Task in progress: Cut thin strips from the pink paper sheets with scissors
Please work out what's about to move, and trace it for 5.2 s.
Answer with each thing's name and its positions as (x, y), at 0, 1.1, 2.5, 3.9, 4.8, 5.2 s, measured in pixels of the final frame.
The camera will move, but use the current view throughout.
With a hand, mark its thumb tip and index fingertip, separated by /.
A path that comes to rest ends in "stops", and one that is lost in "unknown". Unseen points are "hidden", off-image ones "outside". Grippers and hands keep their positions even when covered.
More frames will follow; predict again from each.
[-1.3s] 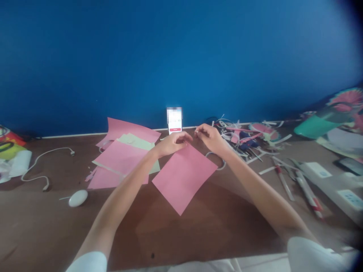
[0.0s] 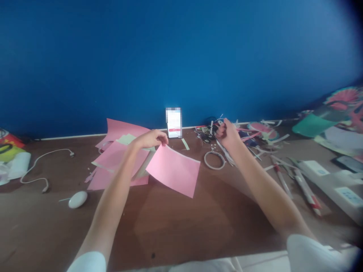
pink paper sheet with white taped edge: (174, 171) (179, 181) (194, 185) (191, 173) stops
thin roll of white tape: (215, 160) (215, 160) (215, 160) (201, 147) (189, 135) (193, 138)
left hand: (160, 144)/(168, 145) (184, 169)/(177, 158) (189, 183)/(184, 170) (198, 150)/(196, 146) (187, 137)/(186, 134) (193, 139)/(192, 138)
right hand: (223, 116)/(224, 125) (217, 119)/(219, 128) (208, 151)/(207, 151) (197, 139)/(195, 139) (196, 136)/(192, 128) (194, 141)/(188, 129)

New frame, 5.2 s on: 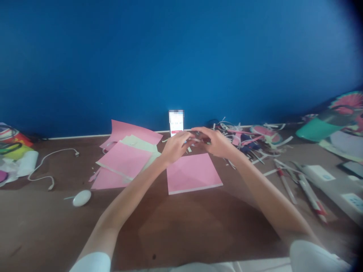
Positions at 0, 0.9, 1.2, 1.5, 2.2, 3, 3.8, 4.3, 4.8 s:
thin roll of white tape: (196, 140) (194, 139) (194, 140) (196, 140) (190, 140) (188, 143) (186, 139) (192, 150) (193, 147)
left hand: (195, 140)/(195, 139) (189, 134)/(191, 135) (188, 131)/(189, 135) (192, 141)/(190, 143) (183, 135)/(184, 141) (184, 139)/(184, 143) (180, 133)/(179, 138) (188, 143)/(194, 144) (193, 138)/(194, 140)
right hand: (196, 143)/(191, 130) (197, 141)/(194, 136) (198, 139)/(194, 132) (196, 143)/(193, 135) (197, 141)/(191, 134) (196, 148)/(197, 146) (195, 142)/(194, 142) (196, 141)/(195, 141) (198, 138)/(198, 137)

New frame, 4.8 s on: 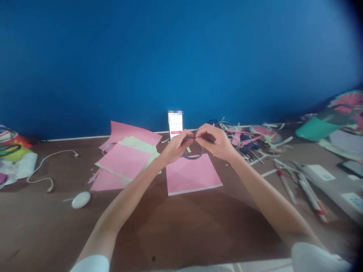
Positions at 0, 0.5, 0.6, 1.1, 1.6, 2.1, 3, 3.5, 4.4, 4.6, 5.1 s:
thin roll of white tape: (192, 147) (191, 153) (191, 154) (190, 154) (190, 155) (187, 154) (185, 155) (187, 155) (196, 146) (196, 147) (198, 148)
left hand: (193, 139)/(193, 140) (195, 140)/(194, 142) (197, 142)/(195, 144) (197, 143)/(196, 145) (196, 143)/(195, 146) (195, 141)/(193, 145) (192, 142)/(191, 145) (194, 144)/(192, 146) (194, 143)/(192, 141) (193, 141)/(189, 143) (193, 140)/(186, 145)
right hand: (198, 139)/(197, 138) (200, 142)/(198, 137) (200, 143)/(197, 138) (201, 146)/(192, 141) (203, 146)/(197, 145) (200, 143)/(199, 140) (200, 144)/(196, 138) (199, 143)/(195, 138) (197, 144)/(194, 146) (195, 145)/(194, 148) (195, 147)/(199, 151)

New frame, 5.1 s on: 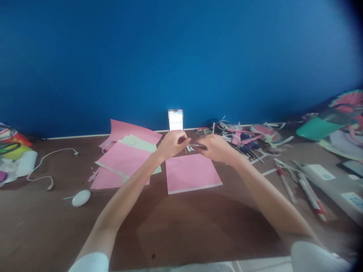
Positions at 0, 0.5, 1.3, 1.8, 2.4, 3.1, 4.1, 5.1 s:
thin roll of white tape: (199, 147) (200, 145) (201, 151) (202, 153) (211, 145) (214, 149) (215, 149) (218, 150)
left hand: (193, 139)/(186, 144) (188, 143)/(184, 146) (170, 156)/(164, 156) (169, 160)/(164, 158) (167, 147)/(163, 148) (167, 151)/(164, 152) (164, 158)/(161, 158) (163, 162)/(160, 161)
right hand: (195, 146)/(199, 150) (196, 145)/(189, 141) (197, 150)/(192, 152) (197, 152)/(192, 154) (204, 142)/(200, 140) (208, 149)/(200, 142) (206, 148)/(208, 149) (210, 151)/(211, 149)

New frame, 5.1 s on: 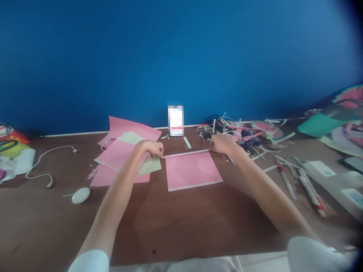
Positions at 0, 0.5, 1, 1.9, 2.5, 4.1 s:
pink paper sheet with white taped edge: (192, 170) (194, 169) (194, 168) (189, 163) (194, 161) (190, 164)
thin roll of white tape: (218, 147) (217, 145) (217, 146) (222, 143) (225, 141) (223, 144)
left hand: (163, 160)/(160, 158) (165, 153)/(161, 152) (168, 160)/(165, 158) (166, 150)/(163, 151) (172, 149)/(165, 148) (167, 147)/(164, 144)
right hand: (211, 148)/(211, 146) (212, 146)/(209, 146) (213, 145)/(210, 146) (219, 142)/(214, 141) (218, 139)/(217, 140) (214, 144)/(216, 144)

